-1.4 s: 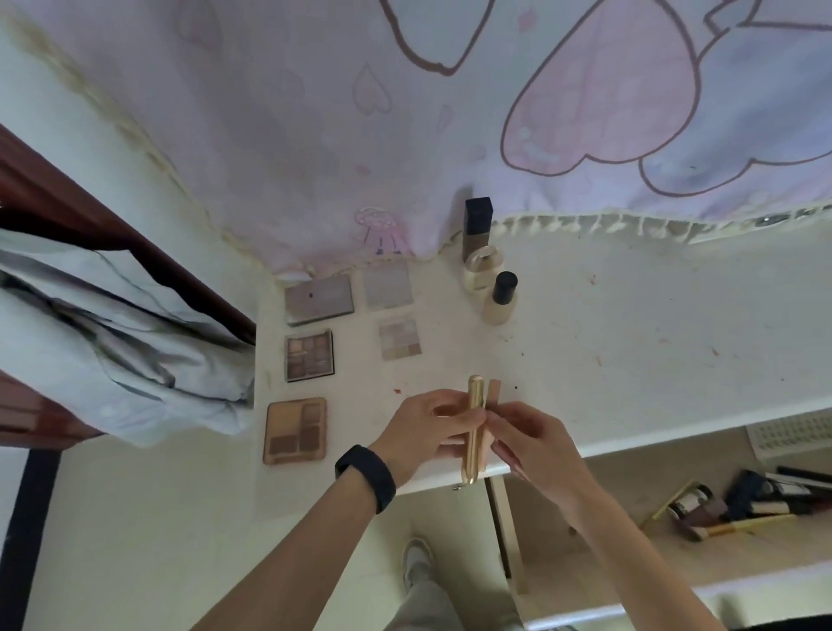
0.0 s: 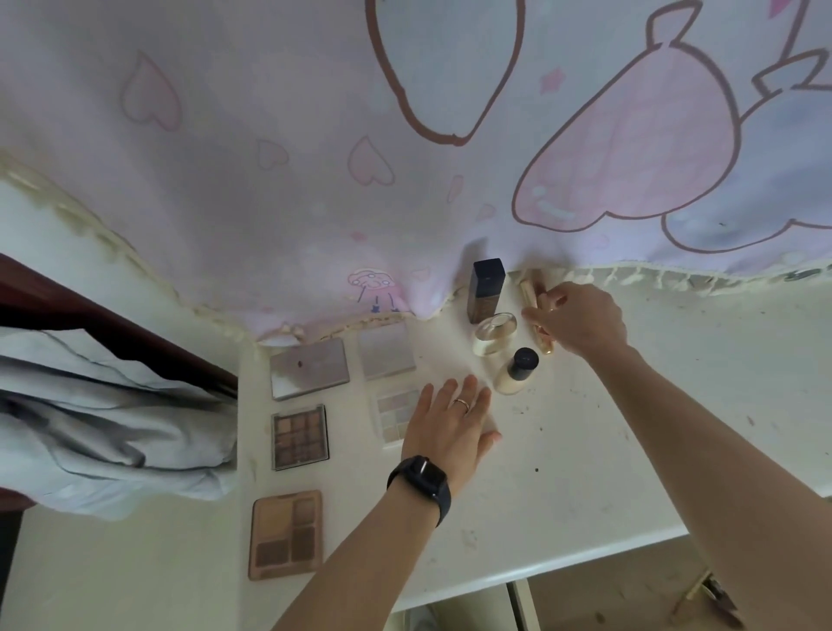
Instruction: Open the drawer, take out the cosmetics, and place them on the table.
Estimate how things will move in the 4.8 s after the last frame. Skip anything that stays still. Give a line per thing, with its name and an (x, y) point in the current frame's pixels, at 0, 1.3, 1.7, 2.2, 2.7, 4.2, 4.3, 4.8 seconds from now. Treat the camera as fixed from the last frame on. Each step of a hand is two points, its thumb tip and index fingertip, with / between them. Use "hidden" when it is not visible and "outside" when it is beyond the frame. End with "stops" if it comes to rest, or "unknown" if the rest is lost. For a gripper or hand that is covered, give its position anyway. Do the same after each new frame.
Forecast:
pink blush compact: hidden (456, 537) (368, 520) (360, 508) stops
wooden drawer with lilac front: (624, 592) (624, 592) (624, 592) (624, 592) (624, 592) (746, 608) (746, 606) (715, 605)
left hand: (491, 426)/(482, 380) (439, 524)/(441, 519) (315, 545)/(298, 503) (316, 540)/(298, 504) outside/(602, 590) (738, 584)/(733, 560) (728, 579)/(731, 556) (788, 603)/(786, 570)
right hand: (526, 307)/(543, 301) (464, 542)/(468, 511) (368, 510)/(370, 493) (366, 508)/(364, 477) outside outside outside (811, 599)/(796, 591)

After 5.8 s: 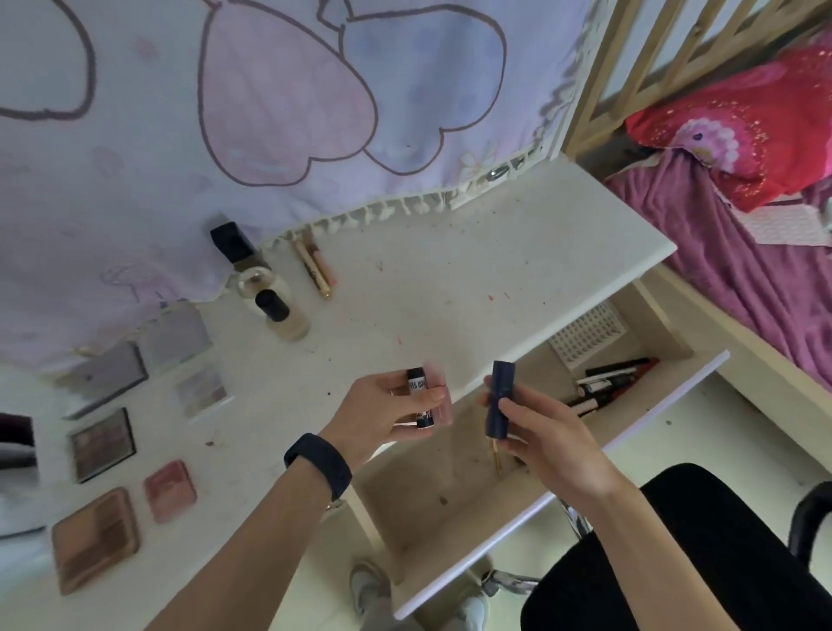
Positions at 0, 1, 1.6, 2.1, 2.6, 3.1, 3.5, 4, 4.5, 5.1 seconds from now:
pink lip gloss tube: (439, 396) (368, 363) (339, 268) (333, 262) stops
navy blue lipstick: (499, 399) (386, 351) (346, 247) (357, 246) (350, 257) stops
small white tube with black cap: (420, 397) (351, 354) (314, 368) (316, 371) (353, 351) (403, 283) (371, 257) (374, 251) stops
left hand: (444, 392)/(442, 381) (364, 339)/(368, 340) (326, 361)/(324, 361) (324, 362)/(327, 357) (357, 362)/(333, 346) (381, 351)/(375, 306) (384, 360)/(377, 314) (383, 360)/(374, 312) (435, 393)/(448, 351) (592, 399)/(591, 383)
right hand: (498, 402)/(483, 380) (365, 362)/(363, 369) (332, 258)/(343, 268) (355, 256)/(360, 258) (354, 320)/(350, 315) (397, 265)/(401, 253) (362, 240)/(371, 233) (374, 245)/(376, 231) (552, 450)/(549, 434) (613, 434)/(643, 401)

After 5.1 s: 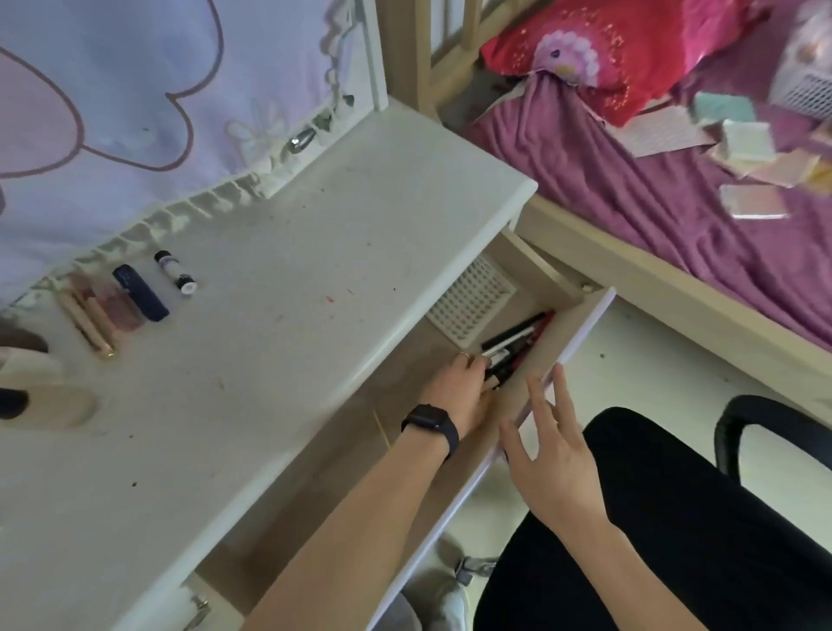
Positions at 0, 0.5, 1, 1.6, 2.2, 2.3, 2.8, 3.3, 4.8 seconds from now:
black pencil and beige concealer tube: (497, 377) (494, 378) (474, 380) (310, 367) (239, 291) (236, 273) (193, 282) (187, 284) (187, 284)
left hand: (486, 381)/(485, 361) (474, 379)/(476, 370) (467, 397)/(479, 386) (311, 392)/(299, 434) (216, 394)/(215, 350) (215, 400)/(212, 351) (216, 402)/(213, 350) (214, 401)/(214, 353) (356, 362)/(347, 310)
right hand: (505, 423)/(533, 373) (508, 426)/(532, 375) (475, 382)/(475, 372) (302, 367)/(301, 358) (226, 290)/(226, 286) (223, 271)/(227, 261) (180, 264)/(184, 244) (244, 275)/(231, 258) (509, 340)/(497, 337)

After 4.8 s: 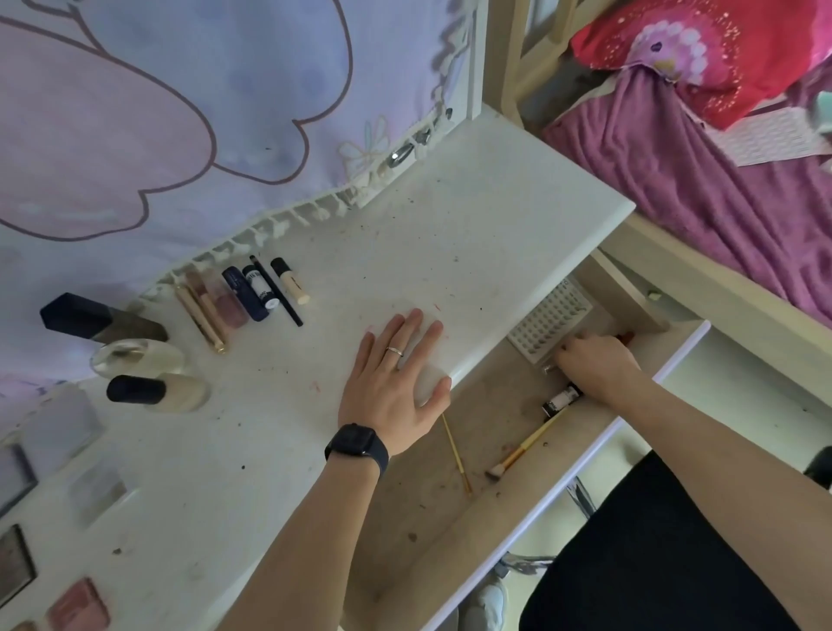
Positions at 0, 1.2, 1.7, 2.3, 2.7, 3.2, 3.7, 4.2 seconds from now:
red and silver makeup pencils: (598, 354) (541, 427) (509, 402) (422, 331) (304, 266) (282, 263) (290, 274) (290, 274)
left hand: (440, 377)/(433, 324) (441, 376)/(432, 324) (441, 376)/(432, 324) (331, 415)/(336, 363) (322, 415)/(330, 364) (319, 415)/(329, 364) (320, 417)/(329, 366) (465, 504)/(480, 485)
right hand: (584, 361)/(569, 355) (552, 429)/(558, 430) (504, 406)/(504, 409) (405, 335)/(405, 320) (291, 260)/(286, 259) (284, 280)/(289, 269) (372, 320)/(356, 301) (566, 432)/(557, 415)

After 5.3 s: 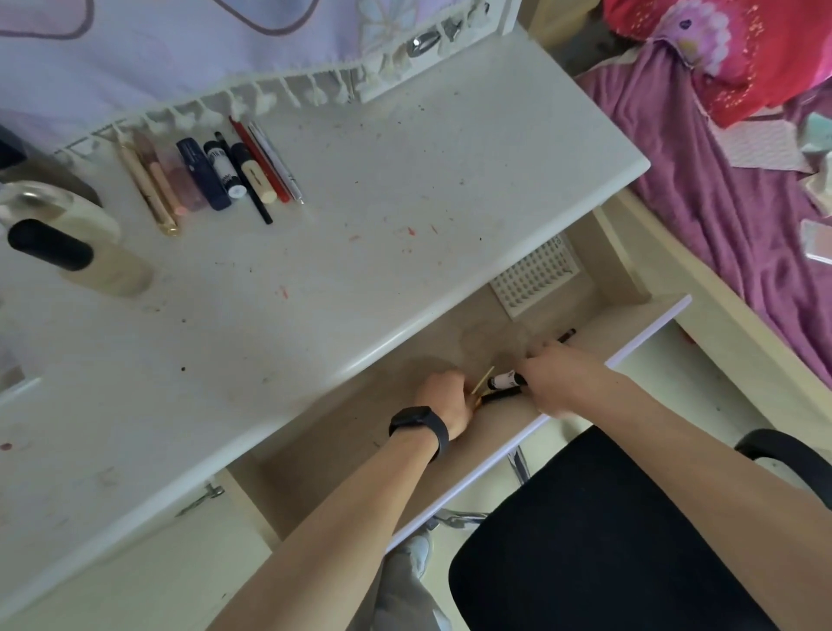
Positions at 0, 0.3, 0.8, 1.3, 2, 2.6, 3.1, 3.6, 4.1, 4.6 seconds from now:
yellow makeup brushes: (478, 388) (480, 398) (423, 448) (355, 474) (297, 344) (237, 244) (240, 237) (277, 235) (337, 188) (326, 161)
black pencil and white tube: (504, 385) (496, 386) (459, 412) (431, 429) (422, 383) (290, 152) (279, 148) stops
left hand: (473, 392)/(469, 397) (460, 400)/(459, 410) (397, 440)/(400, 445) (360, 474)/(356, 480) (295, 355)/(304, 348) (229, 252)/(236, 244) (236, 243)/(239, 236) (272, 231)/(271, 224) (280, 222)/(275, 209) (275, 295)/(272, 249)
right hand: (530, 379)/(521, 373) (522, 384)/(532, 392) (532, 377)/(524, 379) (455, 414)/(453, 415) (415, 373)/(404, 367) (282, 140)/(283, 143) (298, 148)/(283, 128) (284, 264)/(270, 242) (343, 220)/(333, 216) (327, 162)/(344, 146)

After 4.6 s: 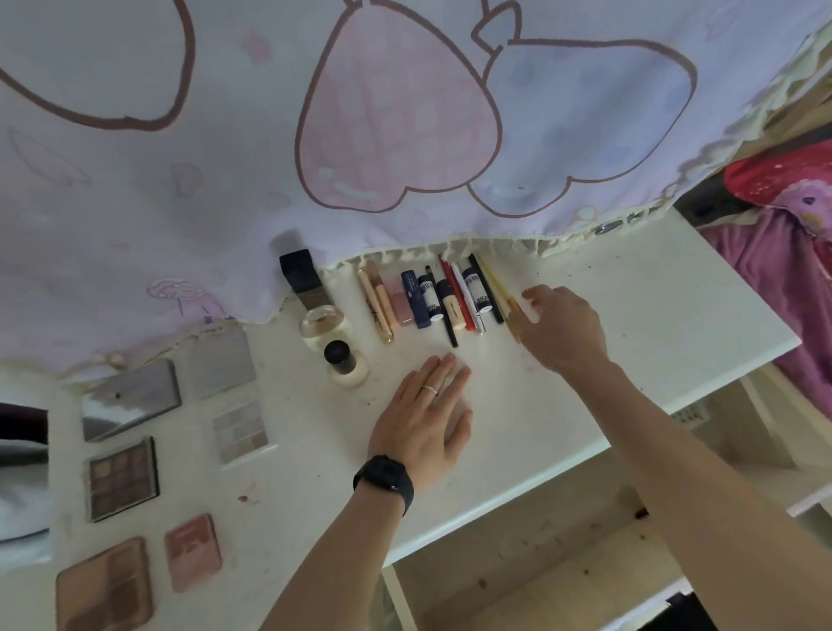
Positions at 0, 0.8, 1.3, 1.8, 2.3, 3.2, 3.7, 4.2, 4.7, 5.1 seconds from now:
yellow makeup brushes: (507, 299) (498, 294) (502, 278) (489, 271) (492, 281) stops
black eyeliner pencil: (642, 514) (642, 514) (642, 514) (642, 514) (642, 514) (649, 519) (680, 472) (527, 289) (517, 289) (497, 270)
left hand: (463, 409)/(461, 367) (463, 408)/(462, 368) (465, 412)/(463, 372) (470, 320)/(468, 284) (521, 394)/(528, 350) (577, 460)/(576, 401) (552, 444)/(556, 395) (494, 428)/(498, 379) stops
right hand: (517, 306)/(526, 291) (523, 336)/(510, 314) (515, 329)/(500, 302) (510, 314)/(487, 283) (605, 410)/(596, 383) (666, 509)/(658, 496) (693, 484)/(678, 473) (548, 312)/(530, 289) (538, 326)/(528, 303) (516, 298)/(505, 273)

